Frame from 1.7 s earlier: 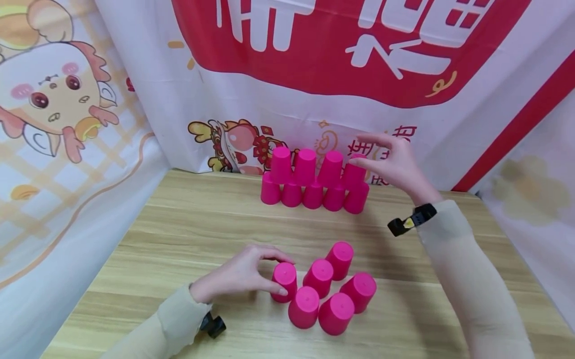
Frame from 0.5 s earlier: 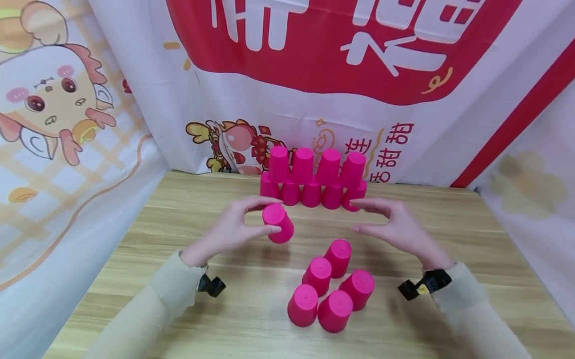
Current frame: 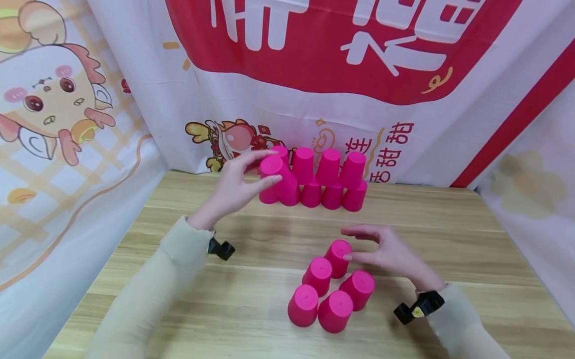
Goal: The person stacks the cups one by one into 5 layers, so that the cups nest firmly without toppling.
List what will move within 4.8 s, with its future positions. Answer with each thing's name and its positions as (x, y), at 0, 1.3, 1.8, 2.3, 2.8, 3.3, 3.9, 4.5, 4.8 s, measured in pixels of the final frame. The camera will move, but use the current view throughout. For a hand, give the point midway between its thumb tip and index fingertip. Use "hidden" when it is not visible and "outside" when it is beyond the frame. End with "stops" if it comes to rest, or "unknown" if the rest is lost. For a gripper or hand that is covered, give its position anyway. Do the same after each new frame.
pink plastic cup: (278, 176) (290, 134) stops
pink plastic cup: (338, 257) (338, 257) (338, 257) (337, 253) (345, 232) (362, 182) (359, 133) (350, 137) (349, 138)
left hand: (274, 165) (291, 120) (287, 118) (283, 128) (295, 192) (313, 242) (318, 264) stops
right hand: (339, 242) (334, 251) (335, 251) (336, 246) (345, 224) (362, 174) (361, 122) (349, 127) (349, 128)

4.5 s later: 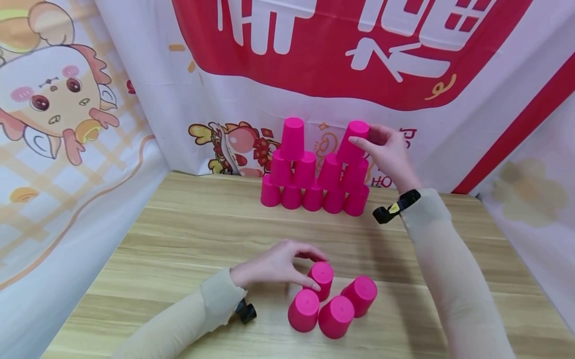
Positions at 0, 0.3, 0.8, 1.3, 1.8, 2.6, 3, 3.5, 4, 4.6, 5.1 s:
pink plastic cup: (320, 279) (321, 279) (320, 279) (317, 273) (314, 257) (304, 198) (310, 150) (319, 108) (323, 112) (322, 136) (322, 140)
left hand: (318, 271) (319, 273) (319, 274) (318, 268) (314, 247) (297, 190) (300, 145) (310, 101) (319, 102) (320, 124) (322, 128)
right hand: (353, 131) (352, 132) (353, 131) (371, 139) (373, 176) (358, 246) (357, 267) (359, 280) (356, 281) stops

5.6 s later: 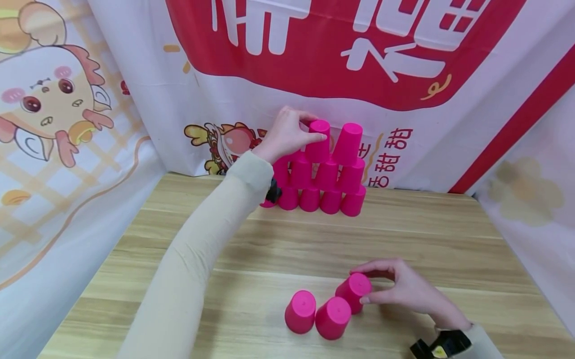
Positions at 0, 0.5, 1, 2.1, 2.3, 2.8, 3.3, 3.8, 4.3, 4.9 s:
pink plastic cup: (354, 292) (353, 292) (353, 291) (352, 292) (353, 292) (352, 292) (357, 261) (363, 201) (366, 117) (342, 105)
left hand: (317, 129) (317, 120) (312, 123) (302, 239) (302, 260) (302, 296) (301, 306) stops
right hand: (351, 280) (351, 281) (349, 281) (348, 283) (348, 285) (348, 285) (356, 254) (366, 192) (367, 106) (343, 93)

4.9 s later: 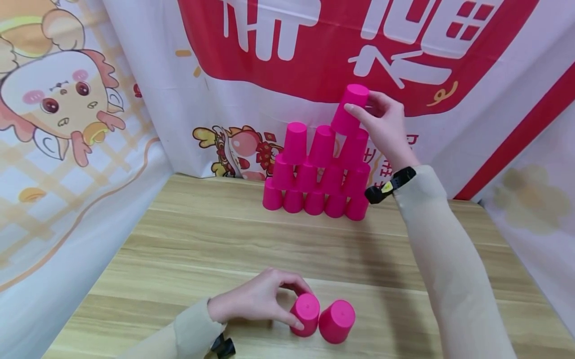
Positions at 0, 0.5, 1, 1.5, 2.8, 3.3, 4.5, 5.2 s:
pink plastic cup: (305, 314) (305, 314) (306, 311) (298, 282) (303, 136) (311, 100) (313, 107) (315, 108)
pink plastic cup: (337, 321) (337, 321) (337, 321) (337, 321) (337, 321) (337, 321) (334, 314) (360, 223)
left hand: (305, 308) (304, 309) (305, 305) (298, 274) (301, 124) (309, 88) (311, 97) (309, 104)
right hand: (350, 98) (346, 101) (362, 103) (369, 150) (336, 285) (335, 304) (330, 307) (359, 216)

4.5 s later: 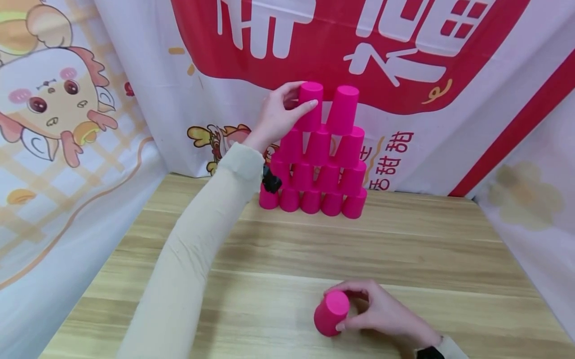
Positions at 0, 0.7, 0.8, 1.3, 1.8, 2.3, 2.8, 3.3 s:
pink plastic cup: (332, 313) (357, 221) (364, 202) (375, 83) (347, 56) (337, 63) stops
right hand: (327, 306) (355, 215) (362, 195) (372, 77) (344, 47) (332, 54) (335, 53) (367, 68)

